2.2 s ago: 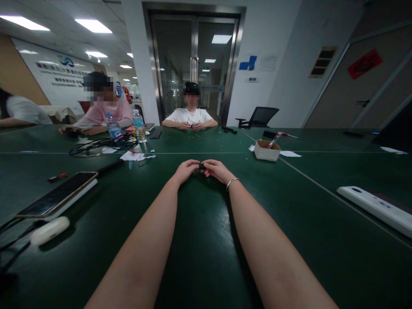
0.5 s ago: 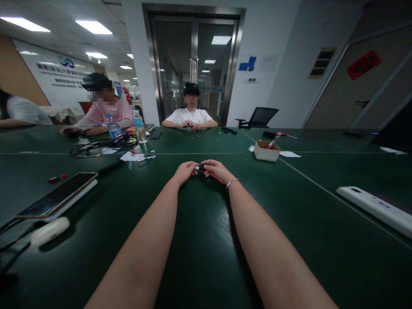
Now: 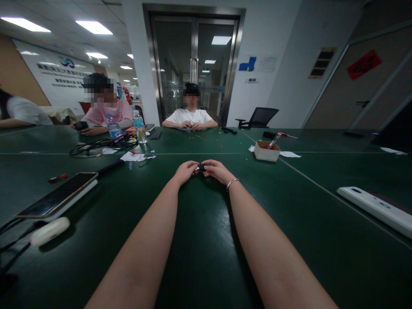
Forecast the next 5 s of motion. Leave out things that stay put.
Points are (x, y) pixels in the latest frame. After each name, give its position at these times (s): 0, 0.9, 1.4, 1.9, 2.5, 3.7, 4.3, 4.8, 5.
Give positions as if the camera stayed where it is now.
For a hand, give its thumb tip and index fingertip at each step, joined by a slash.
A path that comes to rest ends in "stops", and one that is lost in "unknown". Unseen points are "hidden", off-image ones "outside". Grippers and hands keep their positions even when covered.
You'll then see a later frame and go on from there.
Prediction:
left hand: (198, 166)/(200, 165) (197, 167)/(199, 165) (198, 167)/(199, 164) (197, 167)/(199, 165) (197, 167)/(195, 166) (196, 163)/(195, 169) stops

